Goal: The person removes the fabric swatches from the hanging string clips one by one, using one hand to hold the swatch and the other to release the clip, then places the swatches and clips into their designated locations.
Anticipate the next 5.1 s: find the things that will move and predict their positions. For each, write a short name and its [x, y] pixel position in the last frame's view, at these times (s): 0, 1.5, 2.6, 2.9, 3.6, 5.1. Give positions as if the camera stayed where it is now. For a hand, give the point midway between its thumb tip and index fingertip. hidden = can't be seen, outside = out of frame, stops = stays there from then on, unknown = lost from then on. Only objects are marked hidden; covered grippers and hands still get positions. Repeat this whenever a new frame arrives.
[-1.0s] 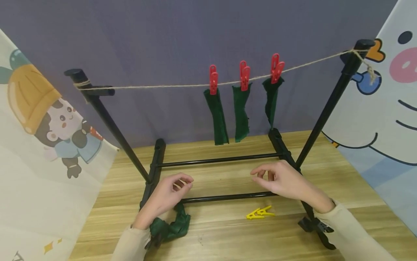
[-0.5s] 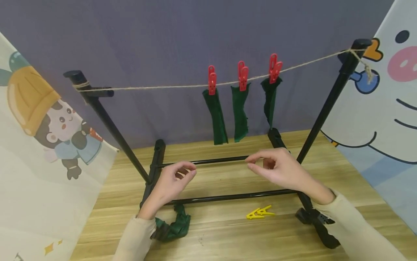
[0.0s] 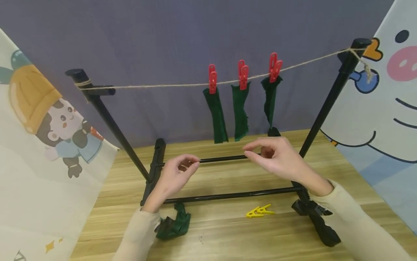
dark green fabric swatch: [218, 117] [218, 117] [218, 118] [217, 116] [215, 114] [213, 131]
red clothespin: [212, 79] [212, 79] [215, 80] [218, 78] [218, 73] [222, 97]
left hand: [200, 164] [206, 127] [217, 116] [215, 115] [214, 114] [210, 127]
right hand: [248, 154] [230, 86] [216, 78] [219, 75] [222, 66] [227, 96]

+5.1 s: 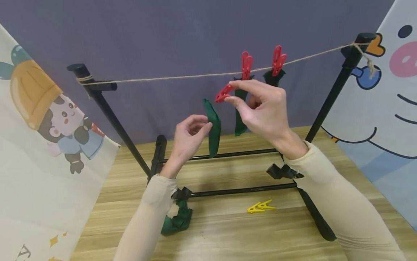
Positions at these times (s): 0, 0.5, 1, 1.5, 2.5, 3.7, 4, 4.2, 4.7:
dark green fabric swatch: [214, 127] [213, 131] [212, 135] [211, 138] [210, 146] [210, 155] [210, 157] [210, 160] [208, 164]
red clothespin: [224, 94] [226, 105] [227, 111] [228, 119] [228, 134] [227, 152] [228, 156] [229, 158] [231, 164]
left hand: [212, 123] [211, 129] [210, 132] [209, 135] [207, 142] [208, 153] [208, 156] [208, 158] [207, 163]
right hand: [230, 91] [231, 104] [231, 112] [233, 120] [232, 135] [231, 153] [232, 156] [233, 159] [235, 165]

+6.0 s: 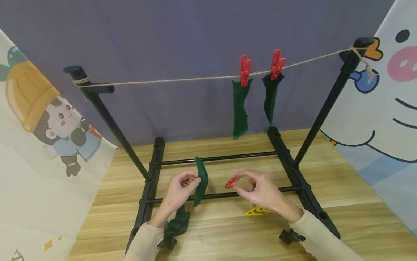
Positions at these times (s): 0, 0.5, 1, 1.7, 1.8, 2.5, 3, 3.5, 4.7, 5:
dark green fabric swatch: [203, 181] [198, 184] [194, 191] [188, 205] [189, 207] [186, 218] [183, 219] stops
red clothespin: [231, 183] [233, 187] [236, 189] [240, 192] [242, 194] [244, 204] [245, 212] [246, 213] stops
left hand: [201, 179] [196, 184] [193, 192] [186, 208] [186, 210] [184, 221] [180, 221] [176, 223] [179, 203] [181, 201]
right hand: [235, 185] [236, 189] [240, 191] [245, 194] [245, 197] [248, 208] [252, 214] [254, 217] [253, 203] [252, 199]

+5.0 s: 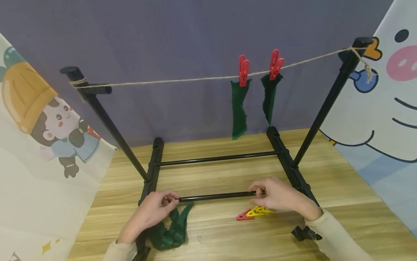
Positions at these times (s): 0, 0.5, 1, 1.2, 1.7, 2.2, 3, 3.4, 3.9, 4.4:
left hand: [180, 202] [182, 195] [183, 193] [185, 191] [188, 186] [194, 180] [200, 174] [201, 171] [203, 166] [210, 162]
right hand: [251, 199] [250, 193] [249, 188] [249, 186] [248, 180] [248, 171] [248, 161] [245, 157] [246, 150] [247, 143]

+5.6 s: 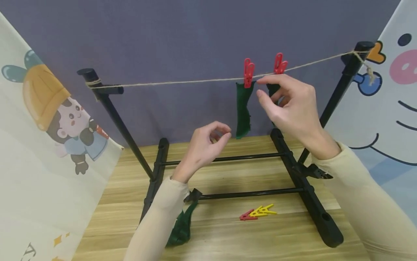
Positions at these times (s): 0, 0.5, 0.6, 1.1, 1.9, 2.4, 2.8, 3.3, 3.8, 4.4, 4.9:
dark green fabric swatch: [243, 110] [243, 110] [244, 111] [245, 109] [242, 110] [240, 110] [235, 120] [229, 123] [225, 126] [224, 128] [225, 130]
red clothespin: [248, 73] [248, 74] [249, 72] [249, 73] [252, 75] [254, 70] [260, 63] [260, 69] [255, 80] [251, 94] [250, 101]
left hand: [233, 134] [240, 110] [243, 107] [247, 104] [245, 105] [242, 106] [236, 116] [229, 119] [225, 122] [224, 124] [225, 126]
right hand: [260, 87] [257, 70] [255, 71] [252, 71] [254, 71] [258, 65] [268, 58] [269, 64] [261, 79] [257, 93] [256, 100]

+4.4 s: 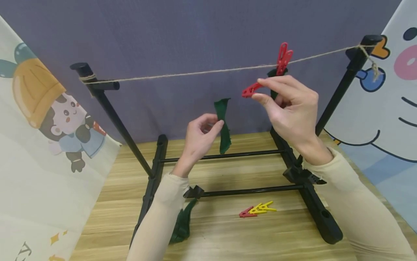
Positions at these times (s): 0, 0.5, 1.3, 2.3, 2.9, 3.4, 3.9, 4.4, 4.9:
dark green fabric swatch: [223, 125] [225, 127] [222, 135] [214, 153] [209, 161] [207, 167] [206, 170] [204, 173] [204, 175]
red clothespin: [252, 90] [252, 97] [250, 111] [246, 126] [242, 136] [244, 143] [242, 150] [240, 156] [238, 162]
left hand: [224, 122] [225, 123] [222, 130] [212, 145] [207, 151] [204, 157] [207, 161] [205, 166] [205, 168]
right hand: [259, 89] [257, 97] [254, 111] [249, 126] [245, 136] [246, 143] [244, 150] [242, 155] [240, 163]

